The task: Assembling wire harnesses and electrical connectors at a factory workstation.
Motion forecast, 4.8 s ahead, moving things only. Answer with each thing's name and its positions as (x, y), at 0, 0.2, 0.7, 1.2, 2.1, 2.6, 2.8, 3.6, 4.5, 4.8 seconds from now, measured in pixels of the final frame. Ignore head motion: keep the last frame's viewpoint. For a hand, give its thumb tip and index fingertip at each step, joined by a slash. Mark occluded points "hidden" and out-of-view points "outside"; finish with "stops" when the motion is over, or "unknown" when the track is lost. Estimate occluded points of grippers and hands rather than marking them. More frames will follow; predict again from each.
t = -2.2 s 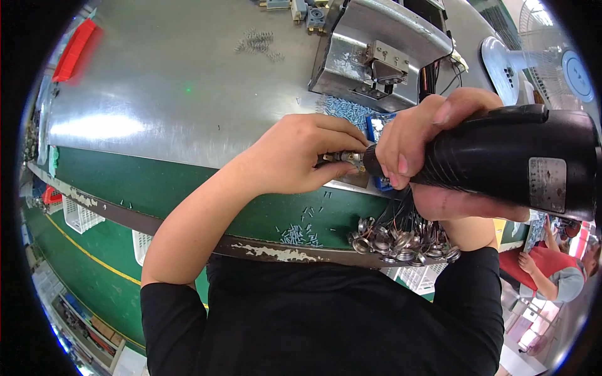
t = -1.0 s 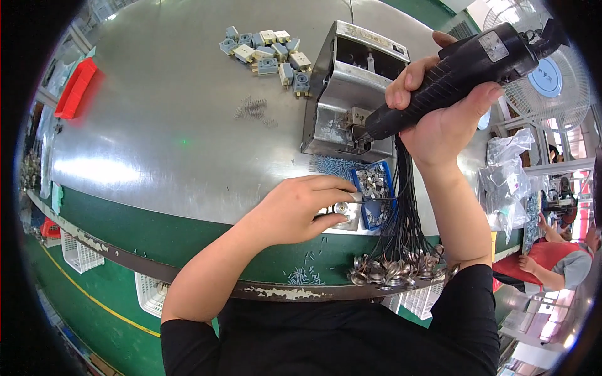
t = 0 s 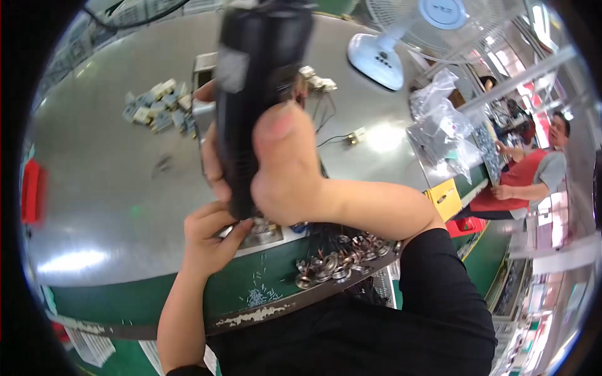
black electric screwdriver: (252, 94) (252, 95) (310, 100) (293, 116) (300, 151) (299, 178) (306, 179) (289, 118) (280, 100) (280, 100)
thermostat switch with metal cap and black lead: (259, 228) (250, 232) (261, 225) (263, 225) (258, 224) (256, 224) (254, 226) (271, 234) (252, 210) (244, 205)
left hand: (250, 227)/(238, 226) (236, 226)/(231, 226) (253, 221)/(250, 213) (257, 223)/(249, 216) (273, 233)/(263, 215) (271, 232)/(261, 212) (271, 233)/(262, 212) (279, 241)/(271, 228) (250, 217)/(239, 197) (244, 209)/(231, 190)
right hand: (289, 104)/(200, 96) (299, 99)/(199, 95) (408, 76)/(233, 73) (350, 165)/(215, 87) (332, 196)/(228, 108) (377, 232)/(217, 166) (376, 211)/(215, 146) (306, 140)/(249, 96) (268, 227)/(269, 202) (263, 227)/(266, 196)

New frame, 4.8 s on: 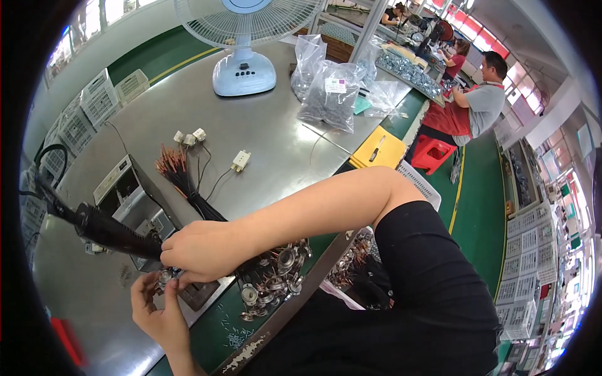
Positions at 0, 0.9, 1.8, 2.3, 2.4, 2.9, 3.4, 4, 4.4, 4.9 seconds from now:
thermostat switch with metal cap and black lead: (166, 279) (183, 99) (184, 140) stops
round metal cap with black lead: hidden hidden hidden hidden hidden hidden hidden hidden (292, 173) (214, 302)
left hand: (173, 281)/(156, 273) (258, 310)/(247, 287) (266, 308)/(257, 285) (269, 304)/(253, 297) (263, 303)/(249, 300) (252, 303)/(240, 300) (238, 311)/(214, 297) (273, 317)/(259, 295) (253, 303)/(230, 284) (214, 314)/(202, 298)
right hand: (189, 287)/(180, 264) (184, 104)/(192, 116) (216, 118)/(227, 111) (230, 218)/(244, 212) (234, 213)/(248, 210) (225, 209)/(237, 201) (229, 241)/(212, 237) (232, 244)/(222, 239) (242, 227)/(234, 223) (247, 242)/(238, 237)

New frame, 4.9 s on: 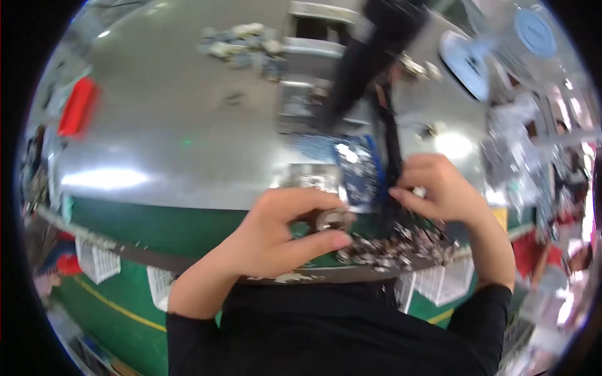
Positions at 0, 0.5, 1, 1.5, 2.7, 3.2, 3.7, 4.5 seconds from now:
round metal cap with black lead: (333, 222) (339, 177) (330, 181) (320, 186) (330, 182) (322, 164) (322, 195) (318, 182)
left hand: (338, 241)/(344, 216) (352, 210)/(339, 188) (333, 186)/(330, 181) (321, 188)/(340, 175) (338, 189)/(331, 176) (316, 166)/(316, 152) (319, 193)/(332, 189) (324, 182)/(332, 195)
right hand: (409, 204)/(406, 192) (369, 178)/(367, 164) (378, 165)/(377, 156) (347, 187)/(345, 179) (345, 178)/(343, 172) (349, 188)/(331, 156) (355, 201)/(330, 184) (344, 191)/(311, 170)

